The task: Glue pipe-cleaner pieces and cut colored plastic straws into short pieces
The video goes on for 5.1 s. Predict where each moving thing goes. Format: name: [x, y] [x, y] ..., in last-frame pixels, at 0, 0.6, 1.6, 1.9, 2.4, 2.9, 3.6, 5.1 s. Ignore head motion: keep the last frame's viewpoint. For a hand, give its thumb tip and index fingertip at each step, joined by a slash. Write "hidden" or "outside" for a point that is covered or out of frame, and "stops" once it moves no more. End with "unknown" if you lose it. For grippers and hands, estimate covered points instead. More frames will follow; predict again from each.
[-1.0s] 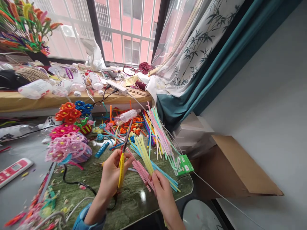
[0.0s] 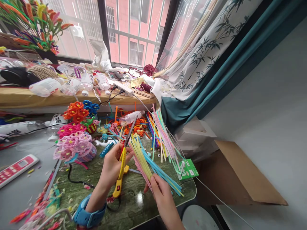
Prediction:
yellow and red scissors: [125, 149] [125, 149] [125, 148] [125, 148] [125, 148] [125, 147] [125, 147] [139, 162]
bunch of yellow pipe cleaners: [146, 167] [147, 169] [149, 172] [149, 173] [150, 177] [149, 176] [149, 177] [157, 170]
left hand: [134, 154]/[124, 156] [134, 154]/[124, 156] [134, 154]/[128, 153] [134, 154]/[128, 153] [134, 154]/[128, 153] [134, 154]/[128, 152] [134, 153]/[127, 152] [151, 165]/[143, 169]
right hand: [151, 176]/[147, 193] [151, 176]/[148, 192] [149, 182]/[143, 188] [149, 182]/[143, 188] [149, 181]/[143, 190] [148, 183]/[142, 191] [148, 184]/[141, 192] [155, 173]/[151, 182]

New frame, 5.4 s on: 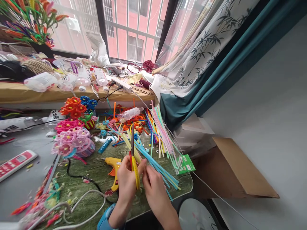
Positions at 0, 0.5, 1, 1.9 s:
yellow and red scissors: [133, 159] [124, 160] [123, 161] [130, 177]
bunch of yellow pipe cleaners: [138, 157] [135, 165] [133, 162] [149, 145]
left hand: [147, 161]/[136, 165] [140, 160]/[129, 165] [139, 160]/[128, 166] [133, 185]/[130, 182]
right hand: [143, 170]/[136, 170] [138, 171]/[140, 185] [139, 168]/[138, 180] [155, 155]/[152, 165]

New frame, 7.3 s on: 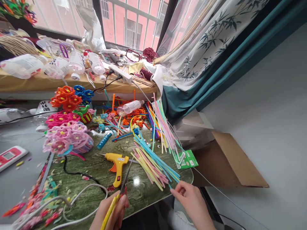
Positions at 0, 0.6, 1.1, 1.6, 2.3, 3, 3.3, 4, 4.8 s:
yellow and red scissors: hidden [122, 192] [117, 187] [118, 190] [114, 187] [105, 177] [100, 178] [102, 178] [108, 177]
bunch of yellow pipe cleaners: [146, 168] [147, 168] [146, 167] [148, 169] [145, 166] [147, 167] [143, 162] [144, 161] [157, 165]
bunch of short pink pipe cleaners: [153, 170] [153, 170] [153, 170] [153, 170] [153, 170] [153, 170] [145, 162] [145, 162] [156, 159]
right hand: [171, 188]/[176, 198] [151, 163]/[147, 163] [151, 162]/[149, 167] unknown

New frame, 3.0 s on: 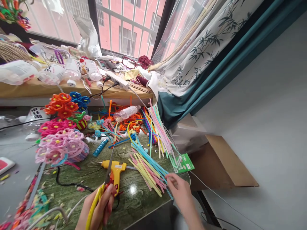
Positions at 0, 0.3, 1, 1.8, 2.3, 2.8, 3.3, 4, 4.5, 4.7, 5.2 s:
yellow and red scissors: [104, 186] [98, 187] [101, 187] [107, 186] [108, 191] [106, 194] [108, 193] [105, 192] [107, 190] [108, 190] [120, 169]
bunch of yellow pipe cleaners: [145, 173] [142, 168] [143, 167] [156, 170] [157, 185] [160, 186] [163, 188] [146, 173] stops
bunch of short pink pipe cleaners: [153, 175] [145, 167] [145, 168] [154, 167] [155, 185] [162, 186] [170, 187] [149, 169] [160, 171] stops
bunch of blue pipe cleaners: [153, 164] [153, 164] [153, 164] [153, 164] [153, 164] [153, 164] [153, 164] [153, 164] [156, 157] [161, 156] [158, 173]
left hand: [113, 184]/[114, 197] [108, 187]/[109, 198] [110, 187]/[111, 199] [116, 185]/[116, 198] [116, 190]/[117, 202] [112, 195]/[113, 206] [116, 193]/[117, 206] [112, 193]/[113, 206] [114, 191]/[115, 205] [114, 190]/[115, 203] [140, 169]/[131, 168]
right hand: [169, 184]/[165, 182] [145, 177]/[144, 166] [150, 178]/[147, 174] [143, 173]/[143, 175] [141, 177]/[146, 182] unknown

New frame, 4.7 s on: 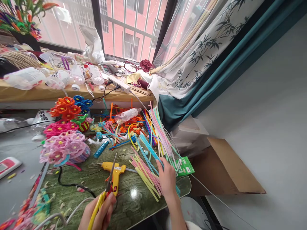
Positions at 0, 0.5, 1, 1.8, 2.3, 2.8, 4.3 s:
yellow and red scissors: [106, 191] [118, 170] [119, 159] [133, 160] [131, 161] [126, 146] [117, 157]
bunch of blue pipe cleaners: [156, 158] [148, 175] [156, 180] [164, 175] [168, 173] [181, 179] [176, 152]
left hand: [113, 191]/[114, 205] [138, 171]/[129, 170] [140, 158]/[130, 160] [143, 163]/[137, 163] [143, 163]/[136, 165] [139, 146]/[133, 149] [130, 155]/[124, 159]
right hand: [158, 160]/[156, 163] [147, 176]/[146, 173] [146, 178]/[139, 186] [151, 179]/[146, 185] [152, 176]/[147, 184] [169, 191]/[162, 198] [175, 155]/[173, 155]

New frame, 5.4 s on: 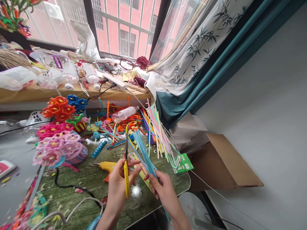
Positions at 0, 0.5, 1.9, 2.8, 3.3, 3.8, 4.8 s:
yellow and red scissors: [126, 164] [122, 166] [120, 167] [117, 166] stops
bunch of blue pipe cleaners: [151, 170] [140, 175] [141, 175] [141, 177] [141, 178] stops
left hand: [142, 167]/[131, 169] [141, 164]/[130, 167] [137, 165]/[129, 170] [136, 165]/[127, 167] [136, 166]/[126, 167] stops
right hand: [150, 174]/[144, 182] [145, 179]/[135, 196] [145, 180]/[136, 196] [145, 182]/[136, 196] [144, 186]/[139, 201] [145, 189]/[137, 205] [146, 191]/[137, 208]

